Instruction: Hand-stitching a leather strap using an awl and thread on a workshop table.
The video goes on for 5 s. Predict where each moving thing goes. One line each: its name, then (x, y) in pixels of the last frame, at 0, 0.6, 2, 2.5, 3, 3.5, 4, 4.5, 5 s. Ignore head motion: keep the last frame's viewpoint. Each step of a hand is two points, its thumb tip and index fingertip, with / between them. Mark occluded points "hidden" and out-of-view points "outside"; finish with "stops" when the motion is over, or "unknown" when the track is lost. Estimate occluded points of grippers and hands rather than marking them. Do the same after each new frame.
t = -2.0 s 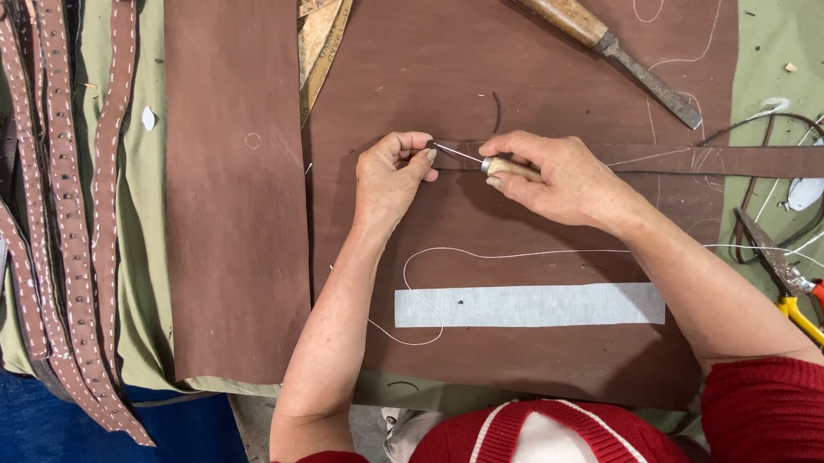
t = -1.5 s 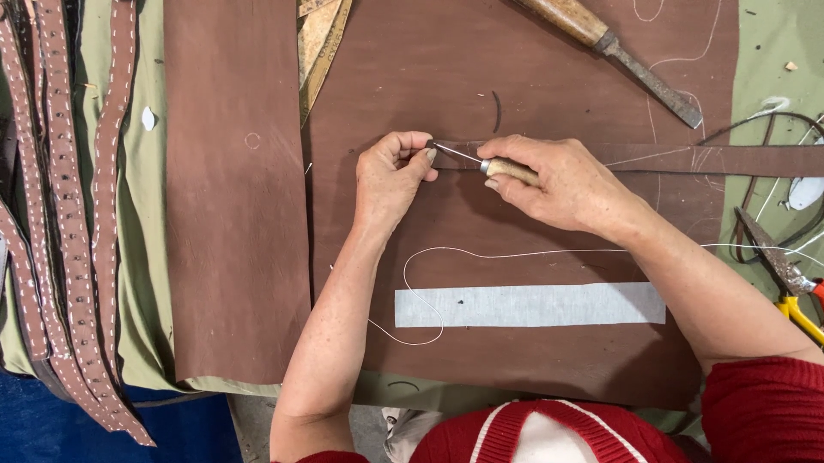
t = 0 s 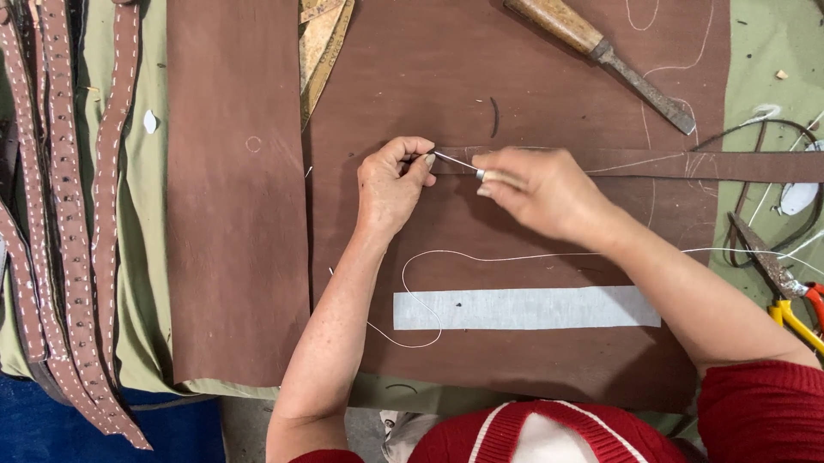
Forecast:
awl with light wooden handle: (485, 176) (481, 175) (486, 172) (490, 168) (493, 167) (499, 158) (485, 163) stops
left hand: (427, 158)/(431, 148) (426, 158)/(430, 146) (427, 159)/(431, 147) (427, 160)/(431, 146) (429, 159)/(427, 148) (426, 162)/(421, 158) (423, 164)/(414, 164) stops
right hand: (483, 190)/(470, 173) (481, 183)/(476, 164) (498, 176)/(482, 157) (493, 180)/(485, 160) (497, 184)/(484, 158) (505, 168)/(495, 146) (490, 172)/(482, 152) stops

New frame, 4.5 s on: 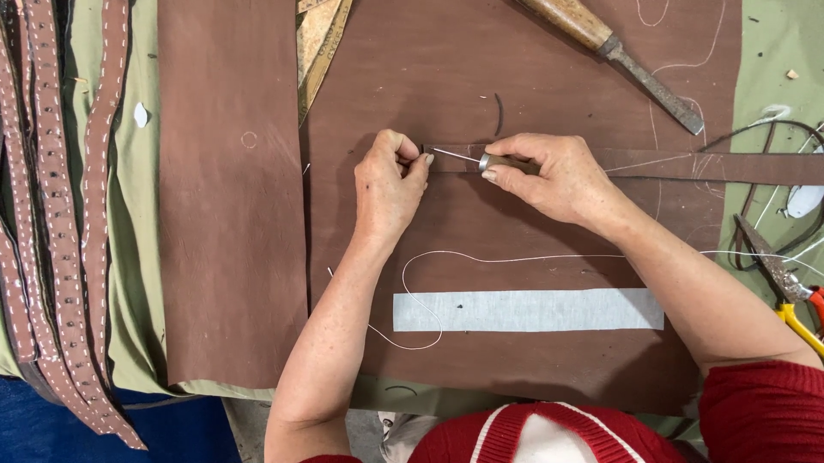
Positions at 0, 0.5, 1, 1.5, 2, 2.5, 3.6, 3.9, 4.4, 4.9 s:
awl with light wooden handle: (488, 162) (490, 162) (484, 162) (459, 146) (435, 130) (433, 114) (430, 117) (438, 115) (436, 119) (434, 124)
wooden-handled chisel: (610, 48) (610, 48) (610, 48) (610, 48) (610, 48) (606, 51) (596, 35) (590, 25) (587, 22) (592, 52)
long plain brown leather strap: (635, 163) (633, 163) (621, 171) (494, 183) (600, 219) stops
left hand: (425, 160)/(415, 161) (422, 160)/(413, 161) (421, 159)/(413, 158) (430, 154)/(408, 145) (444, 142)/(431, 134) (441, 138)/(429, 106) (441, 139)/(430, 104) (447, 139)/(434, 120) (445, 144)/(431, 115) (444, 146)/(430, 113)
right hand: (491, 171)/(484, 153) (495, 170)/(486, 152) (491, 170)/(485, 153) (387, 112)/(405, 101) (378, 66)/(379, 37) (607, 73)/(612, 27) unknown

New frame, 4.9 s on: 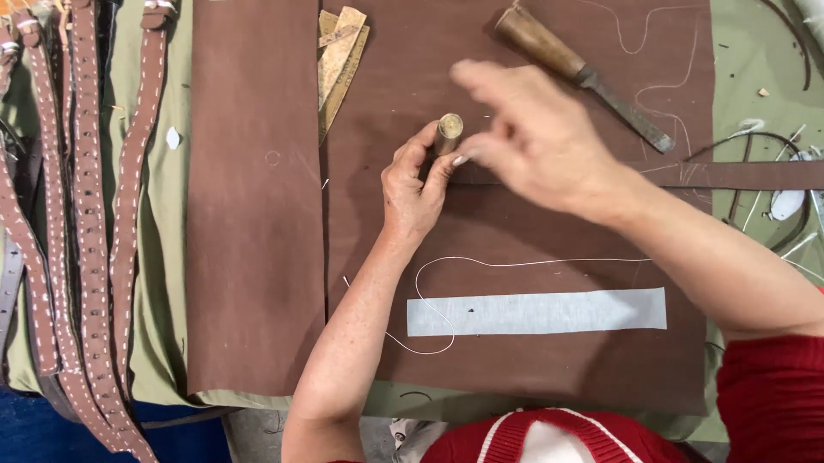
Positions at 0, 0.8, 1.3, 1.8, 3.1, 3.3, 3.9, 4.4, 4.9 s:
awl with light wooden handle: (447, 136) (491, 166) (493, 181) (492, 184) (489, 194) (488, 198) (492, 193) (498, 197) (504, 198)
long plain brown leather strap: (650, 174) (658, 180) (607, 170) (602, 167) (609, 163) (610, 162) (606, 162) (605, 160) (594, 160)
left hand: (455, 156)/(442, 127) (435, 180)/(435, 154) (436, 178)/(433, 154) (438, 177)/(433, 154) (436, 177)/(434, 167) (437, 178)/(436, 168) (437, 178)/(436, 171) (437, 182)/(439, 175) (435, 186)/(441, 178)
right hand: (474, 138)/(468, 75) (512, 168)/(505, 156) (509, 196)/(504, 179) (514, 201)/(506, 189) (497, 216)/(497, 189) (499, 208)/(494, 200) (496, 210)/(499, 188) (502, 217)/(502, 190) (511, 218)/(510, 192)

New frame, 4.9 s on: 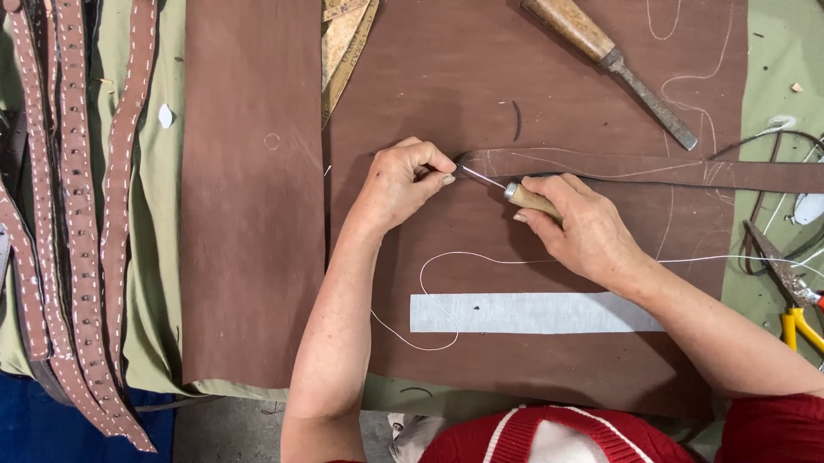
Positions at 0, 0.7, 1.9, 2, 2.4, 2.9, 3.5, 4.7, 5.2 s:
awl with light wooden handle: (515, 193) (505, 190) (504, 188) (502, 186) (501, 187) (504, 183) (511, 182) (500, 186) (497, 183)
left hand: (443, 178)/(450, 170) (449, 169)/(451, 164) (447, 166)/(450, 165) (446, 167)/(450, 165) (445, 165)/(449, 165) (450, 173)/(445, 162) (452, 166)/(448, 160) (448, 164)/(446, 159) (446, 161)/(447, 157)
right hand: (522, 215)/(522, 187) (519, 192)/(511, 196) (512, 186)/(516, 193) (505, 199)/(511, 181) (509, 186)/(508, 190) (505, 203)/(511, 176) (515, 197)/(515, 172) (500, 200)/(505, 177) (504, 193)/(492, 182)

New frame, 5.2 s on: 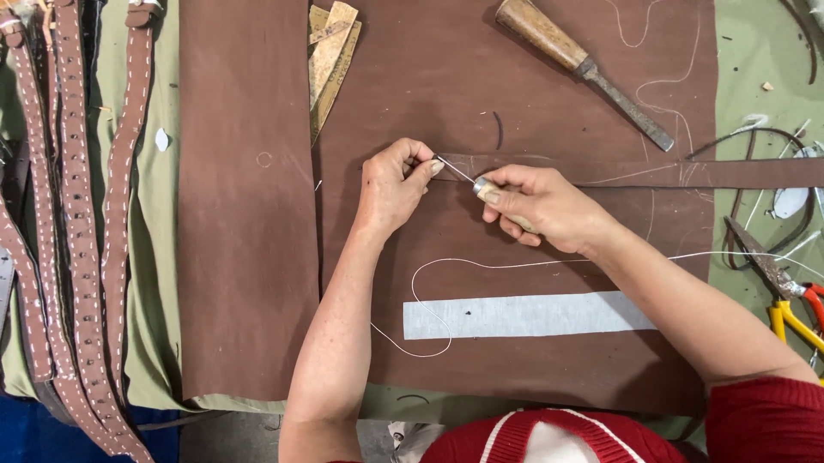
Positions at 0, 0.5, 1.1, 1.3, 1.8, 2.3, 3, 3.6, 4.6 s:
long plain brown leather strap: (613, 174) (614, 172) (613, 172) (614, 173) (613, 173) (541, 169) (539, 174) (612, 178) (614, 179)
right hand: (488, 196)/(478, 186) (486, 193)/(479, 182) (480, 193)/(473, 187) (484, 191)/(468, 189) (486, 192)/(474, 189) (560, 180)/(557, 160) (557, 179)/(560, 172) (482, 221)/(490, 182) (493, 199)/(486, 180)

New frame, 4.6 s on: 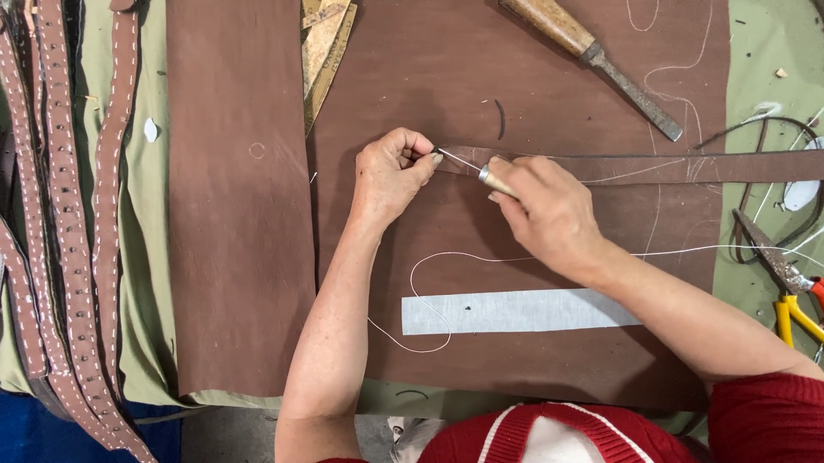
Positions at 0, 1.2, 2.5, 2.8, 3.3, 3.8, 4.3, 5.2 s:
right hand: (494, 191)/(487, 172) (482, 204)/(488, 182) (484, 211)/(489, 175) (487, 200)/(491, 183) (482, 200)/(488, 178) (489, 175)/(494, 198) (479, 200)/(483, 177) (484, 180)/(489, 187)

